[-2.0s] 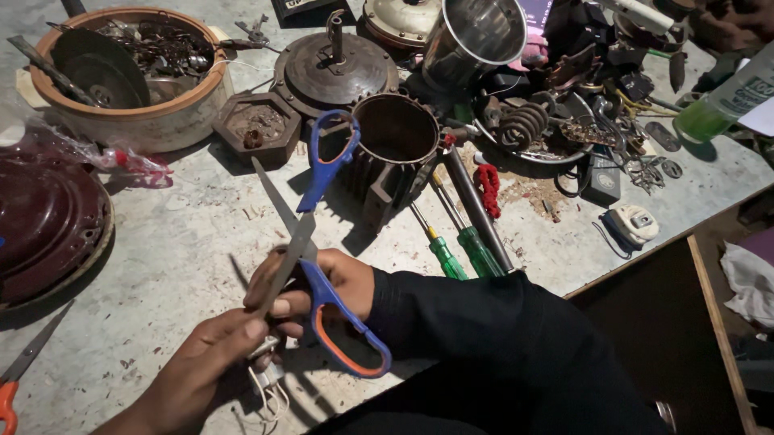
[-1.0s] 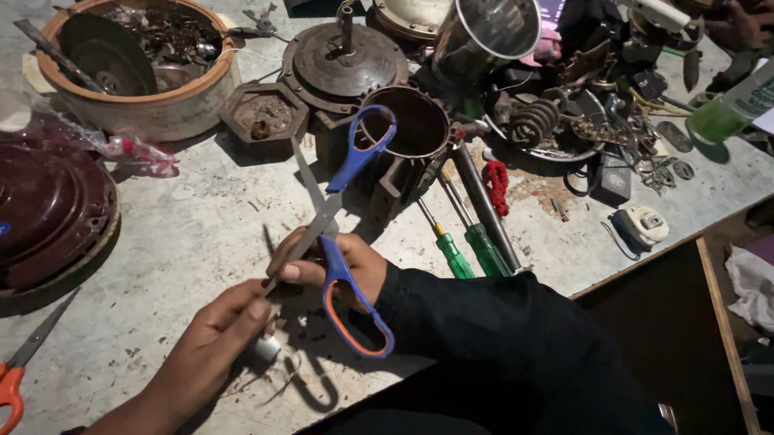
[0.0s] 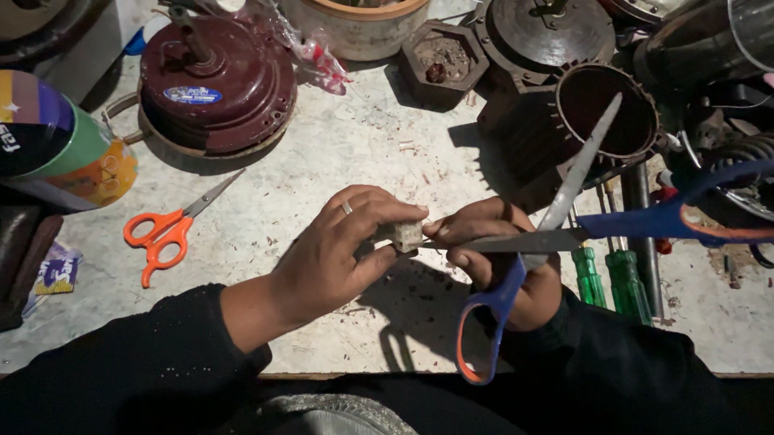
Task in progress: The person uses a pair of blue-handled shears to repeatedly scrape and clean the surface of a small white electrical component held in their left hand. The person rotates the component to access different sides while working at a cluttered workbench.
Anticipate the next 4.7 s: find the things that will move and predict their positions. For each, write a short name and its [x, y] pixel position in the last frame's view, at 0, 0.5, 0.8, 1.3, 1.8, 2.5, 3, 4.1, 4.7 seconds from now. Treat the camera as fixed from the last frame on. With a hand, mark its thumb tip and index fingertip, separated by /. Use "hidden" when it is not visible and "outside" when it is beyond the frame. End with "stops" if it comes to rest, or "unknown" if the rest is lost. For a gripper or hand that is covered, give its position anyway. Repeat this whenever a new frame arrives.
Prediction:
blue-handled shears: [544, 242] [538, 243] [537, 238] [500, 232] [510, 243] [494, 251] [500, 276] [465, 225] [478, 177]
small white capacitor with connector and wires: [403, 236] [404, 236] [406, 233] [382, 254] [384, 332] [380, 332] [396, 356] [353, 295] [372, 234]
left hand: [395, 256]/[419, 214] [399, 254]/[419, 214] [400, 253]/[422, 210] [385, 265]/[400, 228] [385, 292]/[412, 299] [395, 322]/[410, 286] [404, 339]/[424, 312] [385, 252]/[401, 251] [339, 184]/[389, 218]
right hand: [458, 259]/[446, 243] [453, 258]/[442, 243] [451, 256]/[443, 236] [441, 265]/[434, 248] [460, 300]/[448, 293] [459, 305]/[446, 286] [483, 319]/[460, 304] [440, 291]/[429, 280] [440, 230]/[422, 207]

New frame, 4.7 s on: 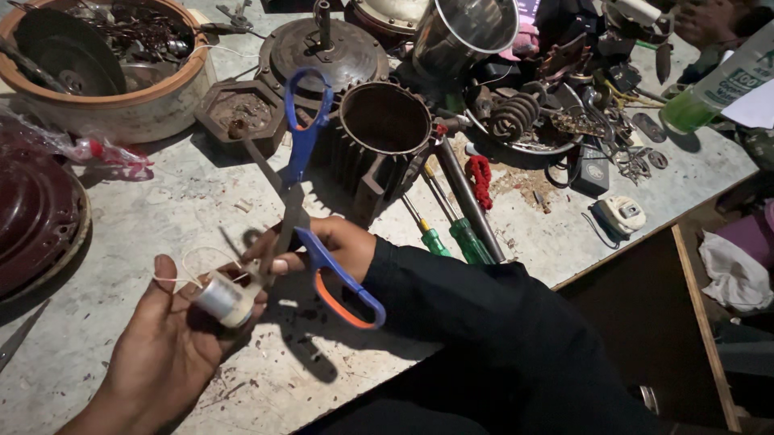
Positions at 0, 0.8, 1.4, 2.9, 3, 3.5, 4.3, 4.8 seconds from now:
blue-handled shears: [294, 207] [298, 202] [284, 188] [269, 276] [278, 266] [363, 196] [334, 222] [353, 231]
small white capacitor with connector and wires: [226, 298] [195, 281] [183, 284] [166, 293] [165, 291] [182, 293] [182, 296] [198, 301]
left hand: [164, 265]/[241, 274] [218, 285]/[220, 261] [195, 280]/[214, 259] [180, 292]/[193, 254] [183, 290]/[191, 254] [210, 301]/[215, 257] [214, 309]/[211, 266] [232, 326]/[229, 276]
right hand: [276, 268]/[255, 254] [274, 263]/[270, 256] [280, 252]/[270, 242] [270, 309]/[260, 294] [267, 295]/[270, 276] [313, 217]/[290, 198] [283, 256]/[268, 251] [299, 262]/[286, 258]

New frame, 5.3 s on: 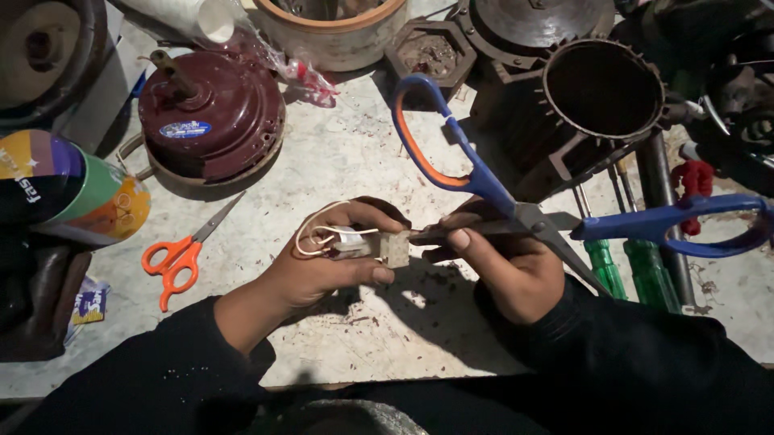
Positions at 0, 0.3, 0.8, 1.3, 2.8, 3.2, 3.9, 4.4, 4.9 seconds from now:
blue-handled shears: [535, 225] [528, 229] [514, 279] [488, 332] [520, 188] [544, 210] [529, 209] [514, 191] [494, 252]
small white capacitor with connector and wires: [366, 245] [363, 242] [358, 237] [357, 259] [397, 227] [390, 232] [390, 232] [372, 228] [368, 214]
left hand: [387, 280]/[393, 232] [379, 265]/[383, 219] [371, 242]/[403, 226] [369, 220]/[392, 243] [397, 248]/[401, 208] [376, 256]/[402, 219] [383, 252]/[396, 226] [371, 248]/[381, 215] [375, 228]/[381, 188]
right hand: [463, 236]/[445, 226] [456, 244]/[441, 226] [476, 299]/[430, 284] [437, 347]/[417, 312] [453, 221]/[439, 215] [464, 230]/[446, 219] [460, 233]/[444, 225] [449, 224]/[428, 216] [436, 242]/[428, 223]

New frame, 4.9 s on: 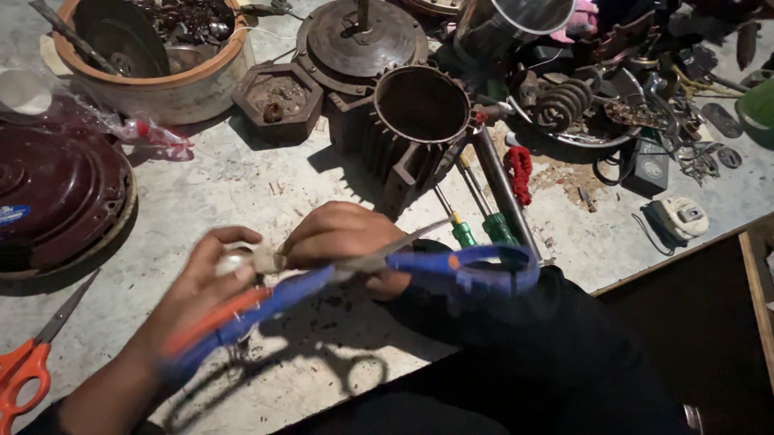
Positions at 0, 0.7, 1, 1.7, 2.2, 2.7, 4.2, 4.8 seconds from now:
blue-handled shears: [363, 265] [384, 190] [385, 199] [333, 225] [326, 228] [323, 224] [319, 227] [315, 225]
small white capacitor with connector and wires: [246, 262] [239, 255] [256, 274] [251, 279] [257, 276] [255, 282] [264, 301] [256, 282]
left hand: [254, 274]/[256, 233] [255, 268]/[257, 238] [266, 289]/[276, 258] [270, 288]/[278, 257] [271, 288]/[270, 255] [275, 292]/[271, 252] [289, 303]/[288, 272] [272, 294]/[271, 248]
right hand: [308, 271]/[295, 255] [335, 226]/[323, 224] [334, 235]/[323, 230] [326, 267]/[309, 251] [316, 262]/[300, 257] [305, 265]/[299, 263] [307, 259]/[290, 256] [299, 264]/[289, 259]

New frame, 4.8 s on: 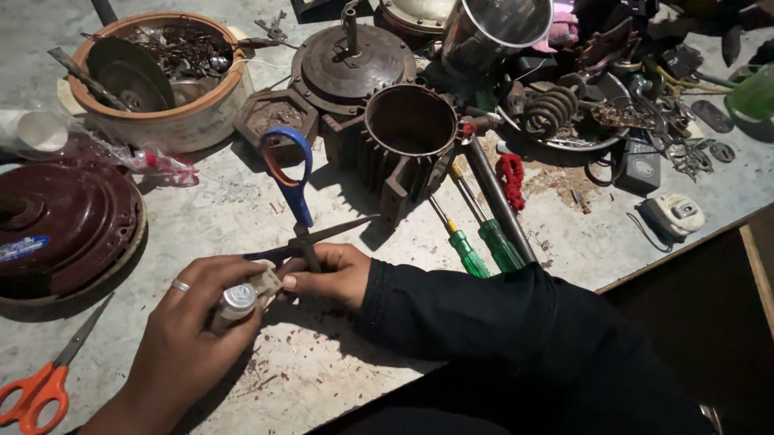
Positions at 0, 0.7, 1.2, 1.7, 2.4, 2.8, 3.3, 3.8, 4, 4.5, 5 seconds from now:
blue-handled shears: [302, 243] [304, 246] [309, 251] [305, 253] [303, 256] [299, 258] [301, 256] [302, 256] [302, 264] [295, 316] [311, 248]
small white capacitor with connector and wires: [243, 300] [244, 301] [234, 294] [225, 298] [233, 304] [224, 305] [239, 310] [244, 310] [241, 305] [246, 317] [231, 306]
left hand: [260, 311]/[256, 267] [275, 313]/[261, 279] [269, 308]/[256, 265] [253, 316]/[241, 280] [260, 320]/[251, 277] [255, 321]/[246, 279] [262, 322]/[255, 286] [271, 325]/[255, 285] [265, 330]/[257, 290] [269, 323]/[263, 297] [251, 317]/[243, 285]
right hand: [287, 281]/[279, 278] [296, 288]/[293, 286] [298, 286]/[301, 288] [296, 290]/[287, 290] [290, 297]/[276, 293] [283, 299]/[275, 301] [290, 297]/[286, 300] [295, 302]/[292, 294] [299, 303]/[294, 282] [305, 315]/[296, 280] [296, 267]/[283, 266]

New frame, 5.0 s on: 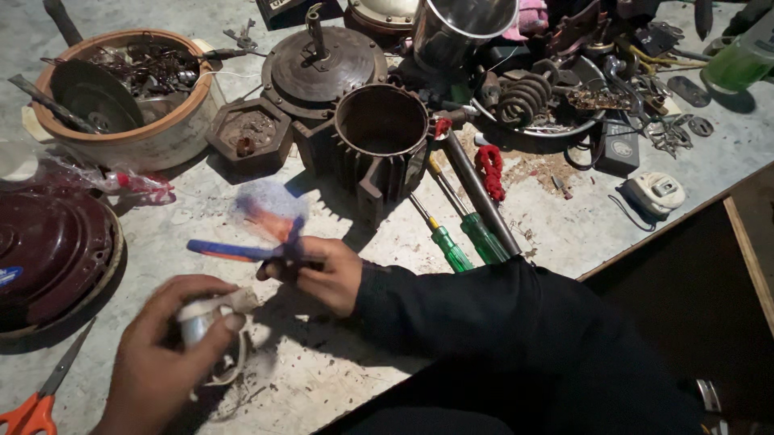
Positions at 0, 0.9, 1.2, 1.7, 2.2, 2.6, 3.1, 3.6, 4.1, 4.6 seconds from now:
blue-handled shears: [288, 251] [286, 252] [293, 238] [353, 209] [336, 246] [334, 252] [336, 252] [328, 255] [337, 294] [334, 225]
small white capacitor with connector and wires: [212, 317] [224, 334] [219, 326] [207, 307] [201, 315] [204, 319] [207, 321] [205, 324] [217, 393] [232, 323]
left hand: [233, 326]/[224, 294] [255, 342]/[245, 303] [250, 332]/[237, 294] [227, 325]/[217, 292] [223, 337]/[208, 300] [229, 341]/[215, 305] [231, 340]/[220, 305] [229, 342]/[217, 308] [211, 358]/[252, 345] [240, 334]/[240, 304]
right hand: [273, 272]/[261, 272] [270, 303]/[267, 308] [278, 265]/[274, 284] [333, 206]/[279, 224] [275, 283]/[261, 282] [269, 292]/[260, 293] [270, 291]/[259, 292] [267, 296]/[252, 295] [290, 333]/[260, 329] [281, 270]/[269, 274]

